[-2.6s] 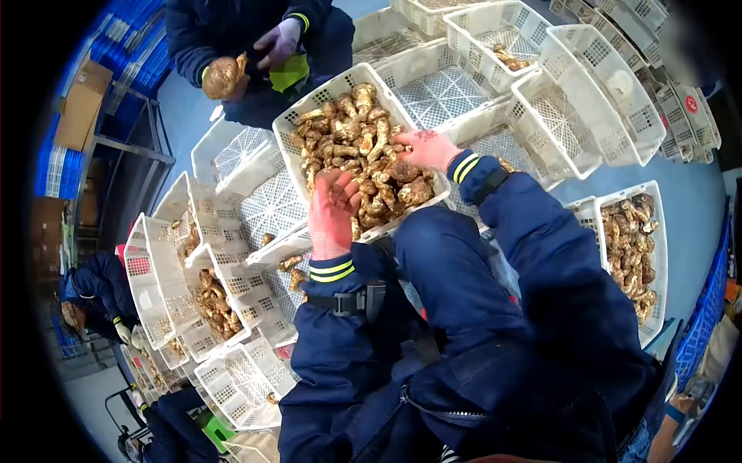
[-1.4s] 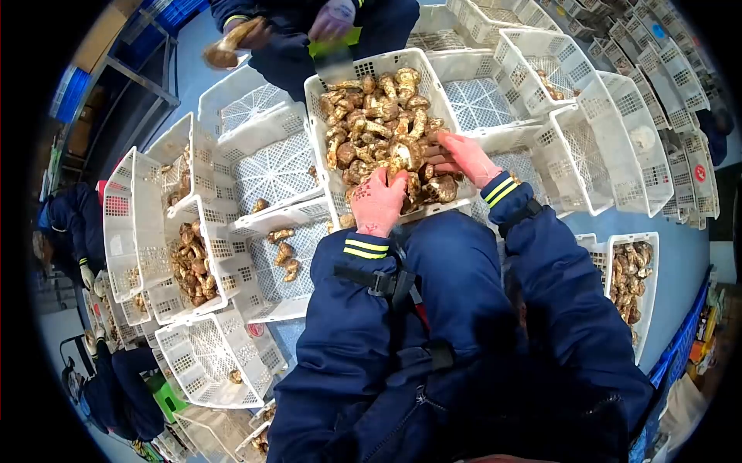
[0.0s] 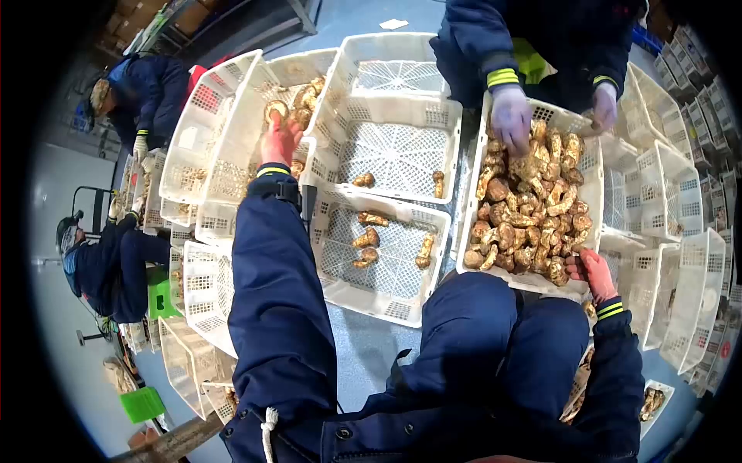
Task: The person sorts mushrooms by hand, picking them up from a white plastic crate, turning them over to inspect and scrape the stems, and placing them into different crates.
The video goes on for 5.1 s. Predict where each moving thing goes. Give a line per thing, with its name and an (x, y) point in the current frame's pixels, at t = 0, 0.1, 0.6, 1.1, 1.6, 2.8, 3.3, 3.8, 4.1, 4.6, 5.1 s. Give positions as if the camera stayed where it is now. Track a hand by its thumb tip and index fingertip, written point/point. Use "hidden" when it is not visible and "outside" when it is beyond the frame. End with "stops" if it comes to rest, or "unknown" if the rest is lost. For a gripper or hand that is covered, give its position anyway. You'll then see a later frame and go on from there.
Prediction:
slender pale-stemmed mushroom: hidden hidden hidden (552, 241) (590, 222) (315, 249) hidden hidden hidden hidden hidden
thick-stemmed mottled mushroom: hidden hidden hidden hidden hidden hidden (584, 239) (607, 275) (616, 285) (617, 267) (614, 265)
left hand: (275, 115)/(285, 115) (282, 115)/(293, 111) (377, 155)/(391, 157) (555, 227)/(557, 223) (571, 240)/(566, 235) (298, 227)/(314, 226) (491, 213)/(499, 204) (569, 242)/(572, 249) (575, 247)/(579, 258) (571, 247)/(557, 245) (560, 239)/(555, 230)
right hand: (585, 249)/(576, 246) (585, 248)/(575, 246) (592, 242)/(586, 243) (562, 238)/(569, 219) (614, 238)/(608, 223) (558, 227)/(564, 208) (573, 224)/(578, 214) (604, 226)/(597, 212) (602, 224)/(587, 210) (597, 226)/(585, 214) (588, 235)/(579, 235)

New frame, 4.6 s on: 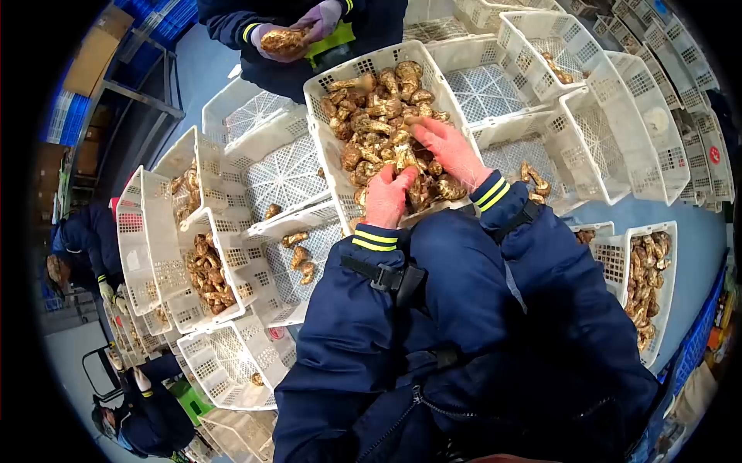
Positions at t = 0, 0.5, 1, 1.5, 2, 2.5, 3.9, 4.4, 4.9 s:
thick-stemmed mottled mushroom: (405, 155) (428, 152) (448, 129) (493, 153) (492, 179) (492, 179) (492, 179) hidden hidden
large long-stemmed mushroom: hidden hidden (447, 187) (447, 187) (435, 189) (428, 191) (439, 186) (412, 171) (410, 168)
left hand: (411, 163)/(406, 169) (403, 162)/(400, 157) (401, 160)/(403, 157) (403, 158)/(405, 155) (402, 158)/(404, 156) (400, 158)/(404, 155) (436, 197)/(420, 171) (420, 162)/(408, 174) (407, 152)/(427, 161)
right hand: (416, 129)/(410, 126) (430, 140)/(427, 145) (456, 127)/(452, 118) (510, 146)/(513, 137) (442, 194)/(442, 164) (438, 196)/(437, 165) (435, 168)/(438, 149) (442, 108)/(436, 104) (425, 119)/(410, 124)

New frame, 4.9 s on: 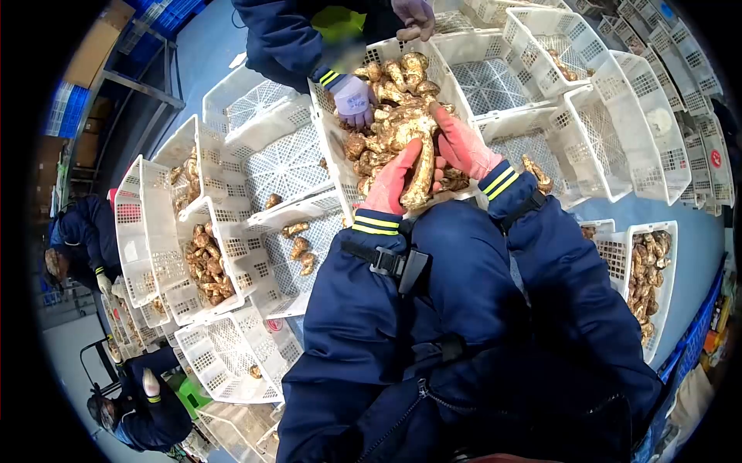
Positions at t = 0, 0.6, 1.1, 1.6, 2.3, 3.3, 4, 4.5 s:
large long-stemmed mushroom: (420, 156) (389, 142) (256, 287) (247, 306) (185, 188) hidden hidden hidden
left hand: (415, 141)/(435, 151) (412, 151)/(404, 158) (252, 284)/(262, 274) (254, 300)/(260, 290) (189, 179)/(196, 184) (258, 157)/(270, 151) (346, 147)/(363, 142) (360, 135)/(373, 129)
right hand: (433, 109)/(417, 113) (446, 109)/(435, 107) (469, 131)/(461, 129) (462, 137)/(456, 139) (459, 143)/(452, 145) (462, 138)/(459, 136) (482, 111)/(478, 104) (449, 129)/(440, 110)

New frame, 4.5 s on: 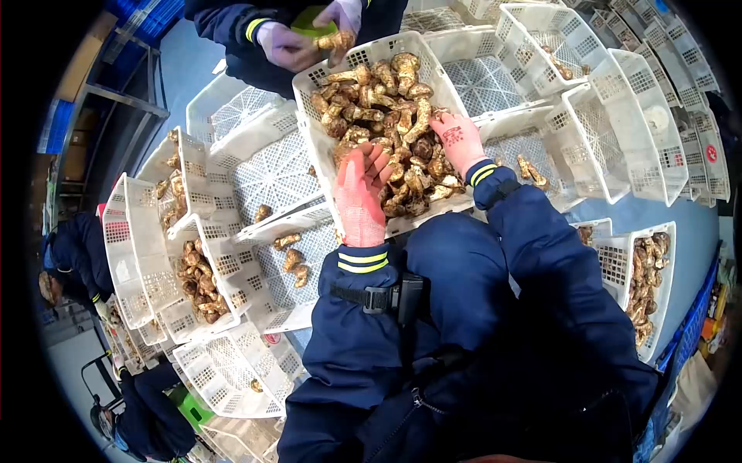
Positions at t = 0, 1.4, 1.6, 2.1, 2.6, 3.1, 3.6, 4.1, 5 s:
small pale-stemmed mushroom: (441, 118) (410, 153) (404, 176) (196, 227) hidden hidden hidden hidden hidden
flat-capped brown mushroom: hidden hidden hidden hidden (422, 154) (419, 137) (375, 163) (365, 147) (514, 165)
left hand: (351, 151)/(365, 143) (404, 160)/(379, 144) (402, 186)/(382, 170) (193, 231)/(202, 230) (195, 190)/(209, 177) (392, 160)/(405, 162) (372, 155)/(392, 156) (381, 153)/(388, 166) (383, 152)/(395, 152)
right hand: (445, 135)/(435, 115) (426, 137)/(419, 122) (416, 144)/(407, 134) (456, 124)/(450, 129) (419, 156)/(420, 142) (433, 137)/(432, 120) (422, 155)/(410, 141) (407, 167)/(400, 141) (514, 143)/(515, 137)

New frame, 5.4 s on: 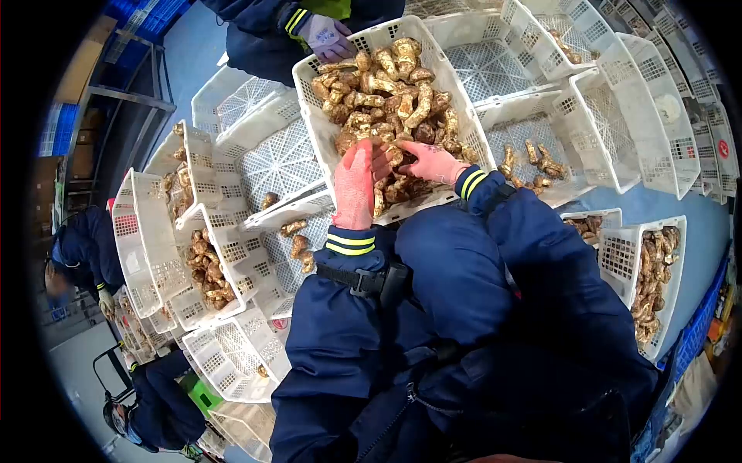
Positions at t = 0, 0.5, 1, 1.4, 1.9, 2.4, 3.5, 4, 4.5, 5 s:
short brown mushroom: (394, 155) (396, 146) (401, 121) (376, 130) (229, 263) hidden hidden hidden hidden hidden
large open-capped mushroom: hidden hidden hidden hidden hidden (405, 185) (405, 176) (380, 144) (373, 150) (399, 147)
left hand: (364, 138)/(378, 138) (369, 143)/(378, 140) (392, 141)/(411, 146) (384, 139)/(389, 139) (214, 259)/(219, 251) (209, 213)/(231, 191) (340, 154)/(354, 144) (382, 143)/(396, 141) (365, 146)/(384, 152) (413, 166)/(414, 167)
right hand: (403, 163)/(398, 138) (406, 148)/(401, 129) (429, 131)/(410, 111) (455, 134)/(447, 130) (437, 151)/(435, 142) (427, 176)/(414, 156) (437, 164)/(433, 157) (431, 178)/(407, 157) (433, 122)/(411, 128) (415, 125)/(410, 108)

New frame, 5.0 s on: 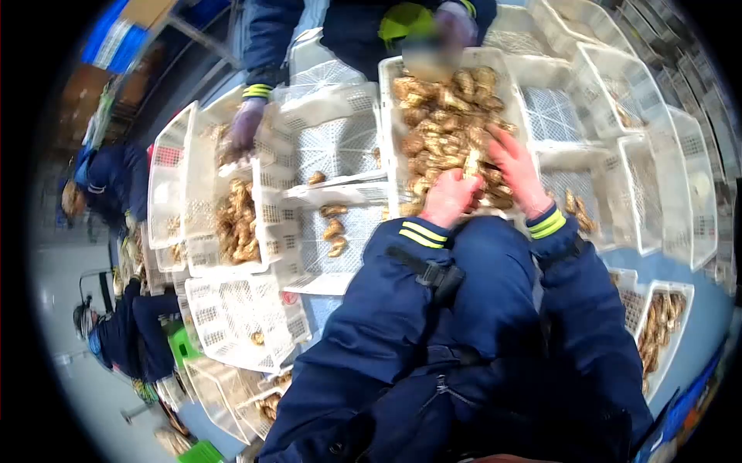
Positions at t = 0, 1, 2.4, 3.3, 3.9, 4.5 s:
large open-capped mushroom: (471, 156) (226, 160) hidden hidden hidden hidden
small round-capped mushroom: hidden hidden hidden (516, 138) (595, 159) (595, 159)
left hand: (479, 176)/(478, 178) (230, 150)/(238, 154) (403, 113)/(428, 110) (446, 138)/(461, 143) (450, 139)/(463, 144) (454, 139)/(468, 144)
right hand: (493, 140)/(489, 126) (519, 151)/(511, 153) (536, 146)/(528, 141) (513, 141)/(508, 133) (510, 141)/(513, 130) (490, 145)/(493, 132)

